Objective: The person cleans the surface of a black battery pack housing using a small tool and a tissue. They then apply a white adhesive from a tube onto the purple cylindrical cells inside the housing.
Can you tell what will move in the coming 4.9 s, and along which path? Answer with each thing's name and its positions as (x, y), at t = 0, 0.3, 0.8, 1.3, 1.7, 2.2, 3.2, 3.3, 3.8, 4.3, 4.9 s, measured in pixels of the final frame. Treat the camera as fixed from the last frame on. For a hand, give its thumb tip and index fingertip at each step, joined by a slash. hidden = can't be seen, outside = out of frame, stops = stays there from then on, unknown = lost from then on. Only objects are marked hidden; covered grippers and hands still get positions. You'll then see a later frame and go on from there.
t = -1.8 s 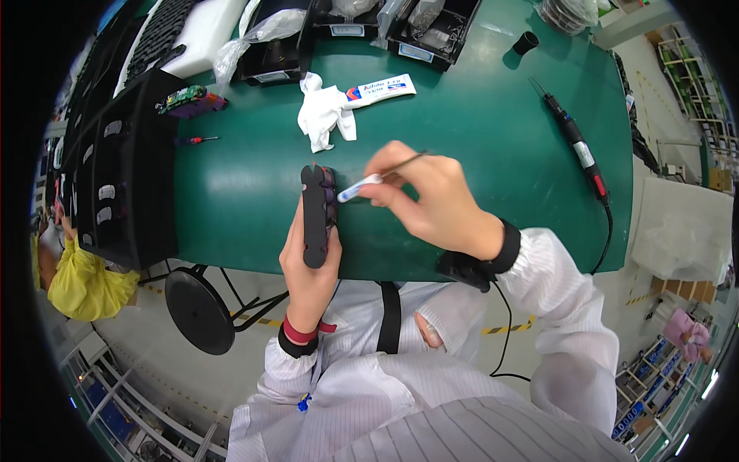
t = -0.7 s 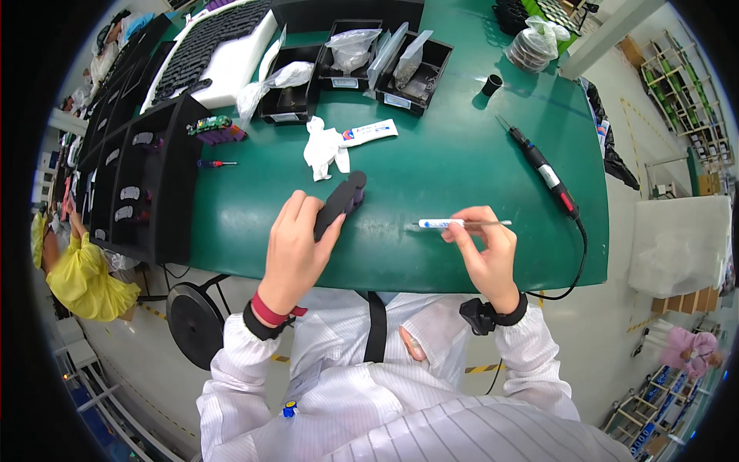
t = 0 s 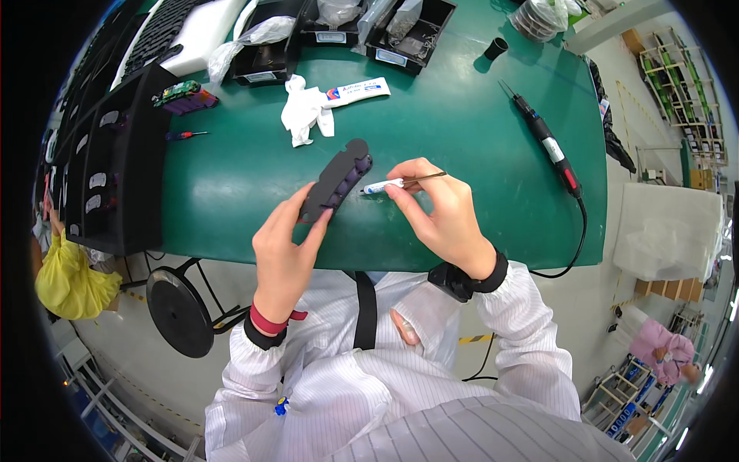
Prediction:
small white screwdriver: (398, 182) (391, 182) (372, 191) (360, 204) hidden hidden (351, 200) (350, 203) (358, 201) stops
left hand: (324, 214)/(311, 181) (322, 210)/(308, 181) (331, 223)/(316, 196) (335, 225)/(321, 194) (331, 229)/(318, 201) stops
right hand: (391, 189)/(396, 180) (380, 188)/(388, 180) (365, 199)/(372, 188) (361, 210)/(363, 200) (351, 213)/(358, 204) (347, 214)/(347, 201) (358, 213)/(356, 199) (358, 213)/(353, 200) (351, 206)/(360, 200) (350, 221)/(353, 208) (355, 212)/(361, 203)

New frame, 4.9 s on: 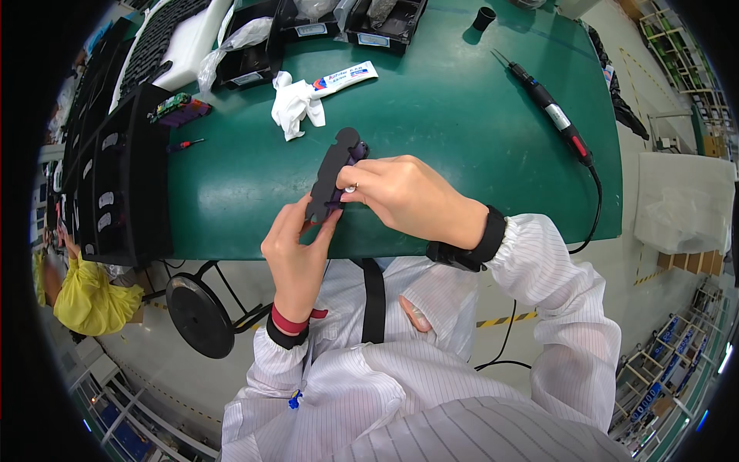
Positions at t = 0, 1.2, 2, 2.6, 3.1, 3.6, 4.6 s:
black battery pack with purple cells: (335, 176) (335, 178) (328, 182) stops
small white screwdriver: (350, 188) (412, 117) (361, 129) (355, 125) (349, 128) (359, 122) (355, 121)
left hand: (333, 214)/(316, 190) (327, 212)/(312, 192) (317, 216)/(305, 198) stops
right hand: (348, 198)/(353, 188) (403, 126)/(406, 114) (372, 139)/(366, 127) (373, 131)/(357, 122) (361, 137)/(354, 125) (356, 137)/(356, 121) (351, 134)/(353, 117)

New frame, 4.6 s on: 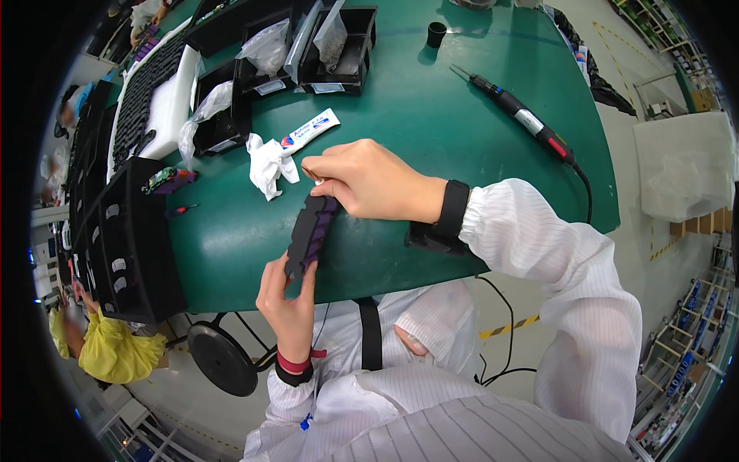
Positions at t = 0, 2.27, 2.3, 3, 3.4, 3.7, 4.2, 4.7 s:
small white screwdriver: (318, 180) (321, 182) (321, 183) (310, 178) (317, 183) (320, 184) (317, 180) (360, 151)
left hand: (309, 265)/(293, 251) (308, 267)/(293, 251) (308, 267)/(293, 251) (311, 265)/(293, 250) (309, 267)/(292, 252) (311, 265)/(293, 249) (309, 264)/(291, 251) (310, 254)/(289, 233)
right hand: (317, 193)/(314, 178) (323, 193)/(323, 182) (322, 193)/(323, 182) (314, 188)/(312, 180) (326, 187)/(323, 183) (323, 193)/(323, 182) (319, 190)/(318, 179) (357, 149)/(367, 142)

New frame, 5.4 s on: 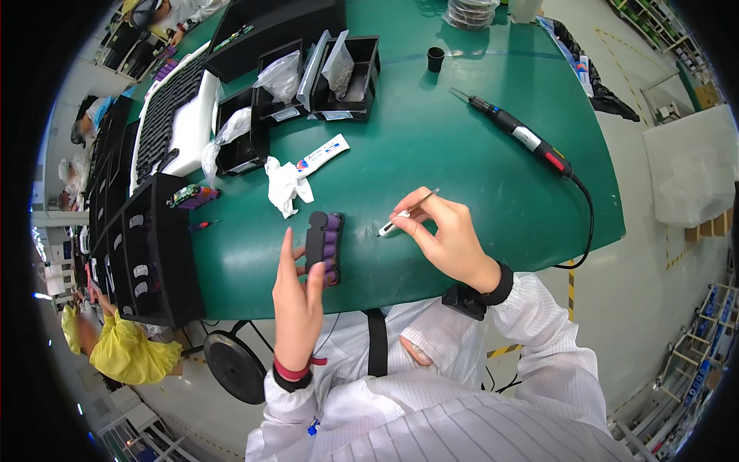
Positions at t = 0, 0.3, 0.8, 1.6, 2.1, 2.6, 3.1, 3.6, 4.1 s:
black battery pack with purple cells: (324, 248) (318, 250) (337, 255) stops
small white screwdriver: (404, 214) (410, 222) (408, 232) (365, 245) (367, 242) (363, 245) (368, 250) (364, 245) (369, 250)
left hand: (312, 265)/(300, 233) (296, 268)/(325, 242) (324, 268)/(321, 251) (339, 258)/(330, 249) (338, 259)/(334, 245) (339, 259)/(333, 247) (339, 260)/(335, 246) (339, 258)/(334, 244) (341, 259)/(333, 250)
right hand: (395, 218)/(402, 212) (402, 224)/(409, 218) (405, 232)/(409, 228) (375, 244)/(378, 237) (372, 242)/(380, 236) (371, 246)/(369, 238) (374, 249)/(376, 244) (371, 248)/(369, 239) (378, 250)/(376, 244)

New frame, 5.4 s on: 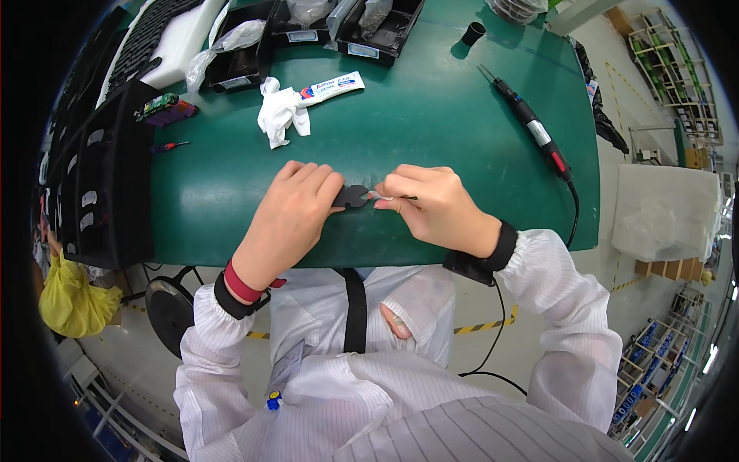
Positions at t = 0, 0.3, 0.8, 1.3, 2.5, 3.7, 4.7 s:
black battery pack with purple cells: (339, 196) (340, 196) (324, 193) (278, 235) (322, 300) (322, 293) (334, 287)
small white screwdriver: (387, 196) (387, 195) (410, 126) (383, 134) stops
left hand: (333, 207)/(334, 189) (335, 205)/(336, 188) (316, 206)/(307, 190) (253, 236)/(263, 218) (319, 310)/(303, 278) (333, 306)/(315, 273) (310, 278)/(317, 259)
right hand: (381, 203)/(388, 196) (379, 196)/(387, 195) (414, 145)/(410, 134) (324, 220)/(320, 193) (328, 327)/(317, 289) (329, 321)/(312, 286) (329, 277)/(310, 243)

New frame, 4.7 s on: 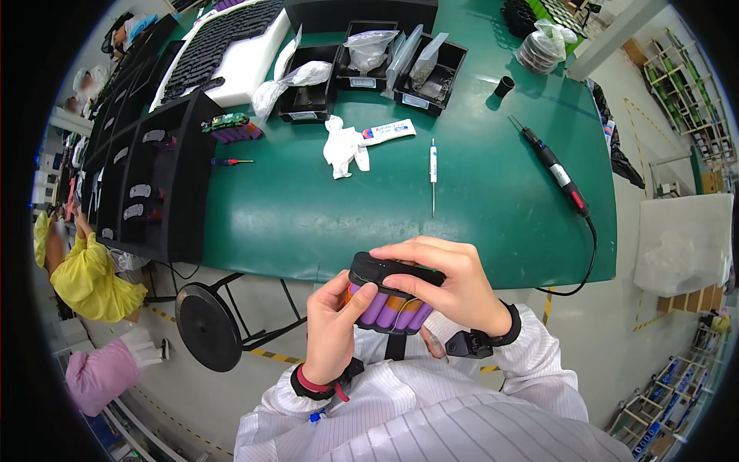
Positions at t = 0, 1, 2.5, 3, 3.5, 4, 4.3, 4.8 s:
black battery pack with purple cells: (393, 293) (392, 298) (396, 301) (406, 307) (403, 311) (401, 306) (401, 308) (321, 310)
left hand: (372, 285)/(377, 271) (372, 298)/(375, 282) (386, 304)/(377, 280) (375, 288)/(380, 274) (369, 282)/(382, 279) (362, 282)/(372, 279) (359, 280)/(372, 278) (315, 287)/(350, 307)
right hand: (390, 283)/(379, 254) (391, 304)/(378, 277) (390, 307)/(397, 275) (404, 282)/(402, 264) (407, 280)/(407, 268) (419, 277)/(419, 269) (420, 277)/(422, 273) (378, 295)/(354, 283)

